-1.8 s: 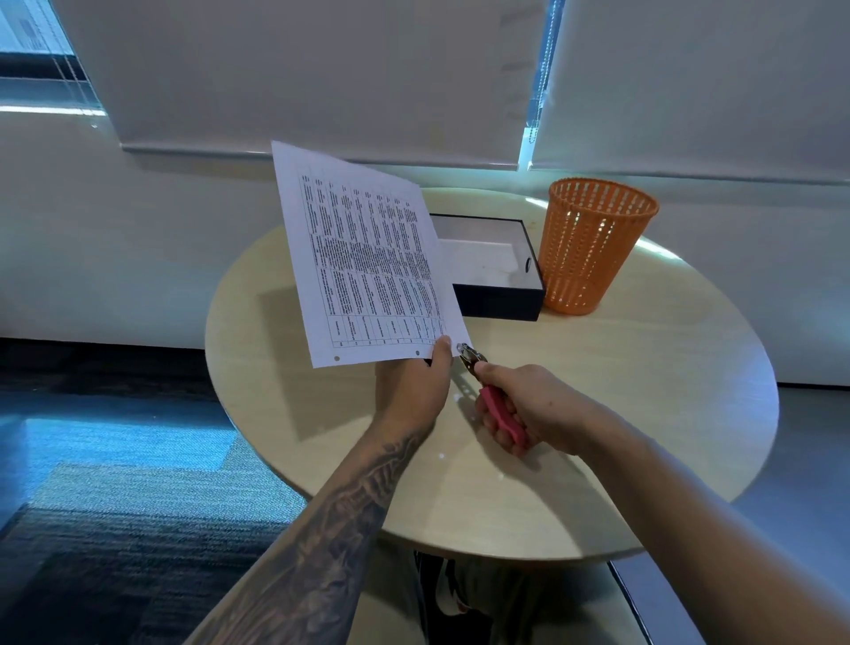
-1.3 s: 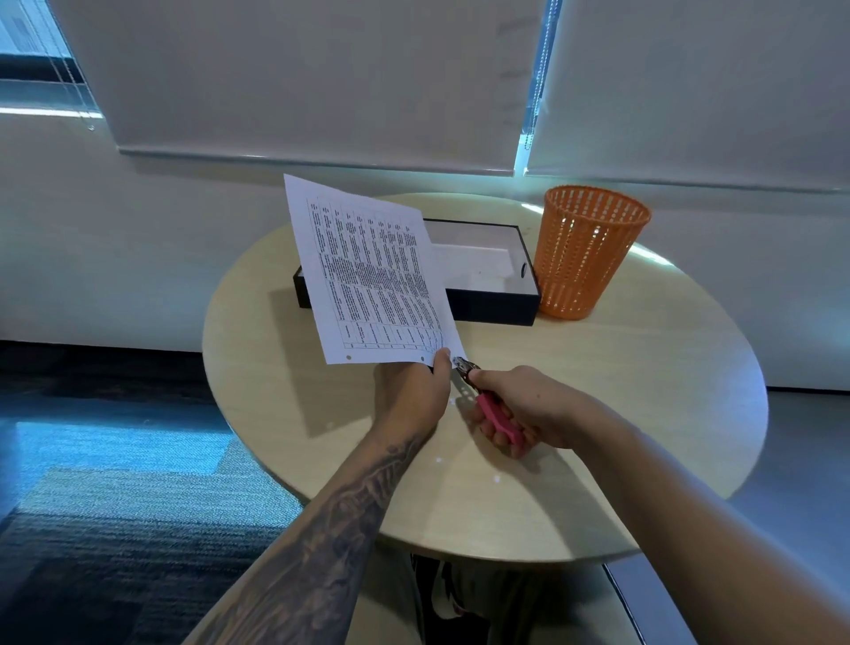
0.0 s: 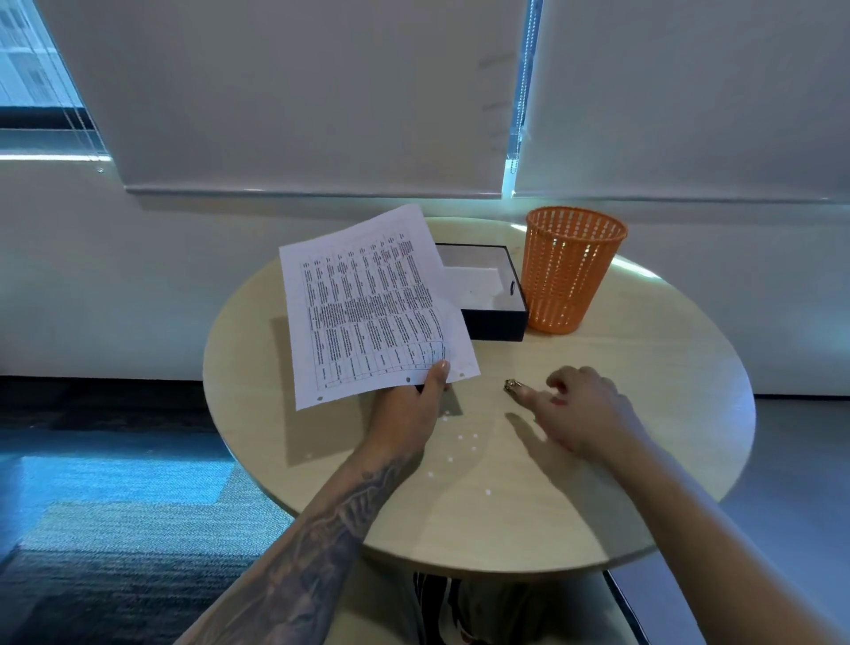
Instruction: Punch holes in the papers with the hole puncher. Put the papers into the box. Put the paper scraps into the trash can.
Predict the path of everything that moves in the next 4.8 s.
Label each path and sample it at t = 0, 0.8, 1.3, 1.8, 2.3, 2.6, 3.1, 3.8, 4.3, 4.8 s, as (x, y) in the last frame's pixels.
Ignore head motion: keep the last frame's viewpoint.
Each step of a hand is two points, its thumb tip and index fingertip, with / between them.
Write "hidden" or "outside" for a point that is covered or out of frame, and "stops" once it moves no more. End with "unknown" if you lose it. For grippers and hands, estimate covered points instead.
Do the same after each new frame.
printed white papers: (373, 307) (464, 239) (434, 248) (439, 275) (404, 201) (417, 199) (414, 273) (412, 290) stops
pink-handled hole puncher: (529, 396) (546, 407) stops
left hand: (440, 360)/(444, 362) (313, 274)/(339, 282) (362, 241)/(373, 232) (382, 279)/(390, 265) (372, 248)/(371, 236) (313, 219)/(298, 199) (350, 274)/(348, 275) (360, 285)/(340, 301) (391, 341)/(391, 327) (431, 432)/(447, 420)
right hand: (522, 388)/(548, 391) (535, 247)/(520, 239) (502, 248)/(492, 238) (490, 295)/(485, 282) (459, 274)/(458, 265) (488, 225)/(482, 211) (470, 265)/(467, 257) (463, 286)/(476, 276) (463, 358)/(459, 351) (483, 441)/(468, 439)

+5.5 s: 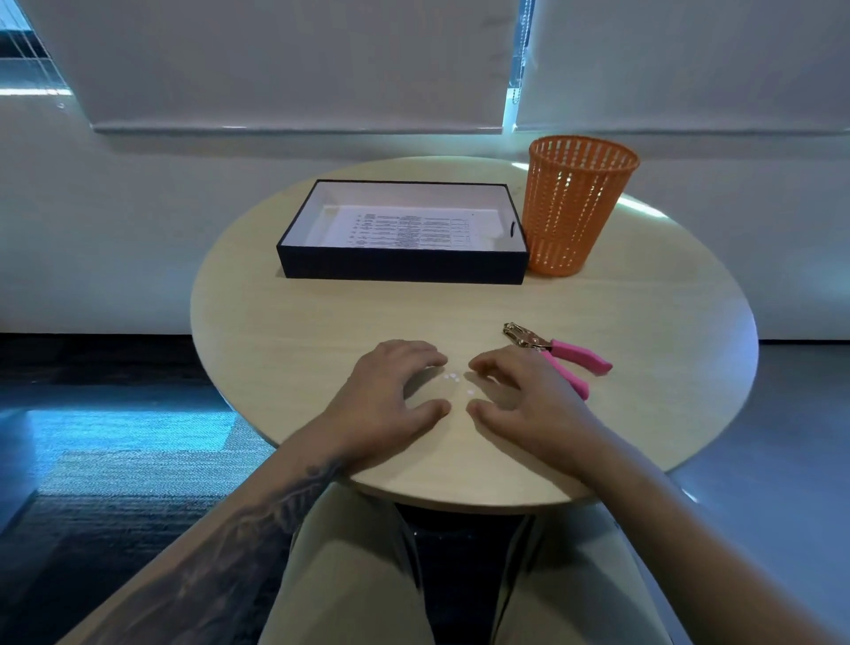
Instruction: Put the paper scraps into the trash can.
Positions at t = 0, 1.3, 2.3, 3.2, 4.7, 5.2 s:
left hand: (447, 397)/(445, 353) (430, 375)/(439, 364) (432, 360)/(437, 360) (419, 358)/(428, 353) stops
right hand: (468, 402)/(468, 360) (480, 376)/(454, 374) (473, 376)/(451, 376) (471, 381)/(445, 388) (456, 376)/(450, 379) (462, 391)/(448, 398)

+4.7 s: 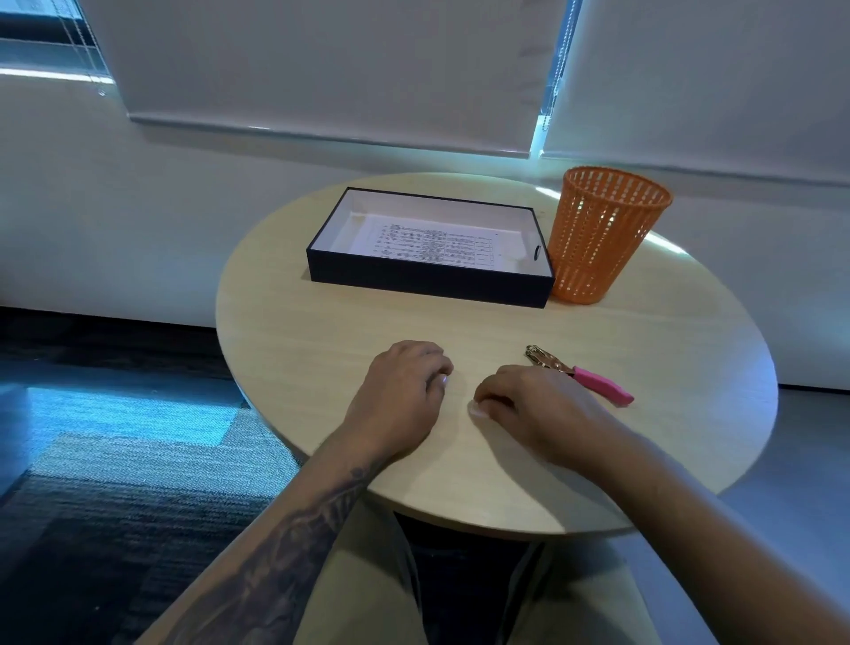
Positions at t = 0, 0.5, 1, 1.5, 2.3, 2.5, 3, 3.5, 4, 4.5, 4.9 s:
left hand: (439, 371)/(450, 369) (440, 372)/(450, 370) (439, 373)/(449, 372) (470, 314)/(478, 310) (594, 195)/(595, 192) (602, 197)/(599, 199) (602, 197)/(600, 194) (598, 199)/(600, 192) (533, 269)/(535, 255) (470, 361)/(467, 345) (469, 361)/(465, 346)
right hand: (481, 395)/(472, 397) (485, 410)/(470, 416) (481, 403)/(479, 410) (543, 324)/(543, 336) (632, 150)/(627, 161) (630, 162)/(624, 173) (632, 181)/(628, 179) (629, 180)/(621, 184) (583, 221)/(573, 214) (498, 401)/(484, 398) (478, 402)/(475, 406)

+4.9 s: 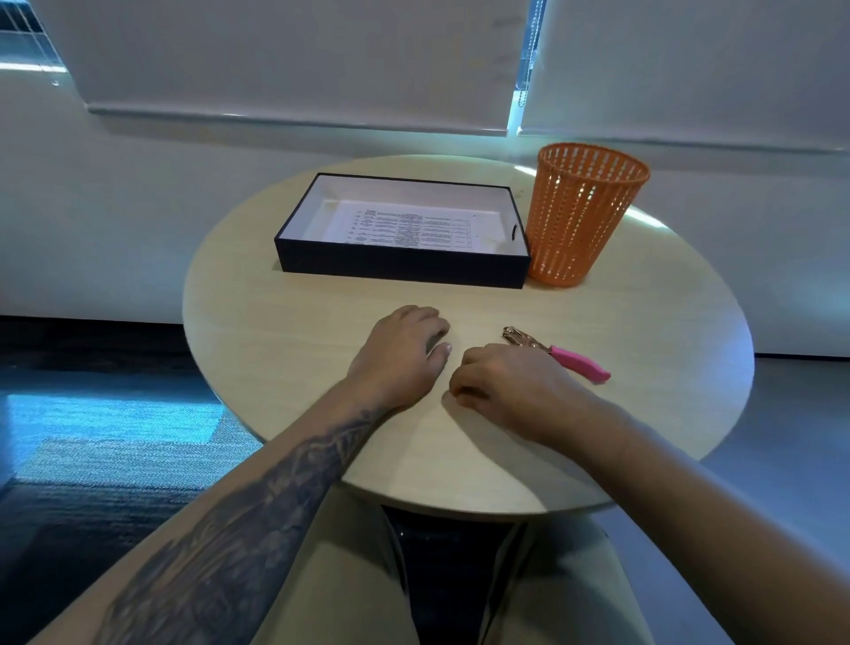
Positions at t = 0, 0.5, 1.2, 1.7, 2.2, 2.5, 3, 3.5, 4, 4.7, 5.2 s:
left hand: (444, 346)/(441, 331) (444, 345)/(443, 332) (445, 343)/(444, 328) (445, 342)/(443, 327) (445, 342)/(443, 325) (444, 343)/(443, 326) (445, 343)/(443, 328) (446, 343)/(445, 327) (446, 342)/(445, 328) (522, 212)/(523, 196) (569, 168)/(577, 157)
right hand: (452, 387)/(450, 391) (463, 376)/(471, 390) (482, 405)/(446, 396) (490, 373)/(481, 364) (480, 389)/(462, 389) (484, 386)/(462, 383) (486, 391)/(465, 387) (497, 380)/(477, 372) (501, 363)/(500, 353) (581, 213)/(584, 209) (603, 159)/(603, 156)

